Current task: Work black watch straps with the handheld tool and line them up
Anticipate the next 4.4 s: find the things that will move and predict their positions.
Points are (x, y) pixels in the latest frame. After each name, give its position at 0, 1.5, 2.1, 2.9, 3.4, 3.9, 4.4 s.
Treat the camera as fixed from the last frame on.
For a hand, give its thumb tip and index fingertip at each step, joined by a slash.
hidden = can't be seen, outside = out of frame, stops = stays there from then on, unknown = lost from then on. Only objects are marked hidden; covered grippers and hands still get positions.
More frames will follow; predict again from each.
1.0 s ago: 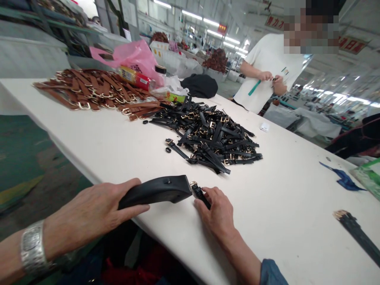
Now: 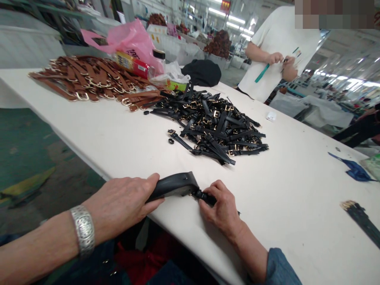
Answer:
black handheld electric trimmer: (166, 187) (168, 185) (172, 185) (177, 181) (166, 190) (168, 185) (180, 179)
left hand: (158, 197)/(151, 192) (160, 196)/(154, 188) (162, 195)/(157, 190) (167, 190)/(162, 182) (155, 198)/(150, 196) (156, 195)/(152, 190) (171, 188)/(166, 181)
right hand: (204, 201)/(201, 199) (207, 195)/(205, 200) (207, 187)/(206, 193) (208, 203)/(206, 194) (207, 207)/(204, 203) stops

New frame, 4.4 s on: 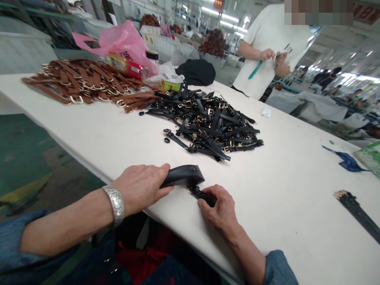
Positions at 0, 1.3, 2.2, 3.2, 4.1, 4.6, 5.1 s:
black handheld electric trimmer: (177, 176) (149, 202) (163, 197) (171, 200) (165, 197) (181, 186) (164, 191)
black strap with gold buckle: (209, 199) (203, 215) (209, 204) (206, 204) (206, 203) (210, 204) (206, 203)
left hand: (168, 185)/(163, 179) (134, 205)/(133, 201) (145, 205)/(143, 202) (151, 196)/(158, 197) (144, 198)/(151, 198) (166, 191)/(164, 188) (154, 195)/(149, 193)
right hand: (204, 201)/(201, 197) (199, 210)/(194, 214) (202, 199)/(198, 200) (202, 208)/(199, 202) (204, 210)/(200, 202) (207, 209)/(202, 202) (205, 209)/(199, 202)

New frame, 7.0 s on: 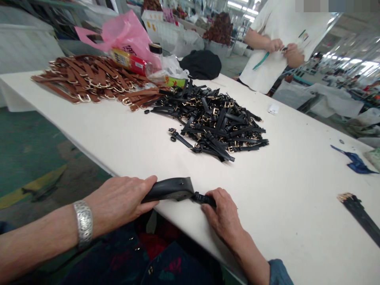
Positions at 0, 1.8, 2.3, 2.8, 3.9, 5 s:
black handheld electric trimmer: (163, 189) hidden hidden hidden (177, 190) (166, 195)
black strap with gold buckle: (208, 201) (337, 200) stops
black strap with gold buckle: hidden hidden (219, 141) (211, 202) (213, 207) (217, 208)

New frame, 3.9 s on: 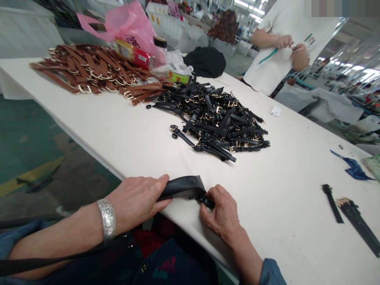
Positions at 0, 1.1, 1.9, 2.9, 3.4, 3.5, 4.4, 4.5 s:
black handheld electric trimmer: (176, 188) (164, 193) (173, 190) (166, 194) (176, 186) (166, 195) (175, 196) (178, 203)
left hand: (167, 198)/(162, 191) (154, 202)/(149, 199) (163, 198)/(161, 194) (158, 200)/(151, 198) (167, 197)/(160, 192) (160, 202)/(152, 199) (162, 202)/(157, 201) (167, 205)/(163, 204)
right hand: (207, 204)/(206, 203) (206, 200)/(202, 202) (206, 188)/(203, 190) (204, 204)/(204, 204) (204, 204)/(204, 205) (203, 205)/(204, 205) (208, 210)/(207, 209) (208, 209)/(207, 209)

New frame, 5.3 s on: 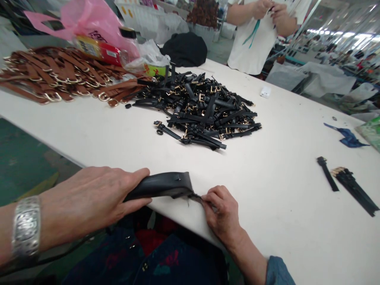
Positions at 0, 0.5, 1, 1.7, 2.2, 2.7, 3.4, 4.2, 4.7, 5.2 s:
black handheld electric trimmer: (157, 185) (174, 186) (171, 191) (166, 191) (161, 173) (159, 185) (161, 187) (169, 183) (164, 187) (159, 189)
black strap with gold buckle: (205, 202) (204, 205) (204, 205) (203, 204) (200, 198) (210, 193) stops
left hand: (139, 193)/(136, 192) (161, 193)/(157, 187) (160, 200)/(156, 196) (155, 199)/(150, 196) (149, 185)/(140, 181) (148, 196)/(141, 194) (148, 193)/(144, 194) (156, 193)/(150, 189) (150, 193)/(145, 192) (142, 194)/(138, 195)
right hand: (206, 197)/(201, 205) (205, 199)/(201, 212) (205, 200)/(202, 210) (204, 200)/(202, 210) (205, 196)/(201, 199) (203, 192)/(196, 190) (196, 185)/(195, 190) (202, 190)/(197, 187) (197, 197)/(194, 192) (196, 197)/(195, 193)

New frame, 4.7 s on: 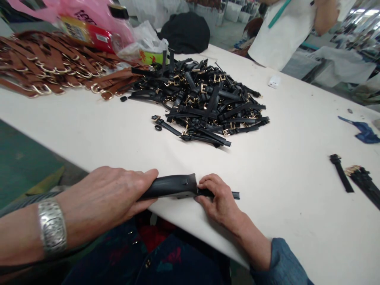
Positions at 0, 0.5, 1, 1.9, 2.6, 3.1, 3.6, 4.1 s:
black handheld electric trimmer: (165, 187) (160, 189) (158, 192) (155, 190) (161, 198) (175, 195) (175, 196) (159, 198)
black strap with gold buckle: (214, 193) (213, 193) (214, 193) (215, 205) (212, 204) (215, 206) (214, 205) (213, 204)
left hand: (150, 194)/(145, 192) (141, 195)/(138, 195) (138, 197)/(138, 196) (143, 203)/(134, 197) (148, 206)/(146, 202) (158, 202)/(157, 200) (162, 204)/(158, 202) (148, 203)/(143, 202)
right hand: (200, 196)/(197, 192) (199, 197)/(197, 193) (200, 196)/(200, 193) (204, 201)/(202, 206) (211, 206)/(205, 203) stops

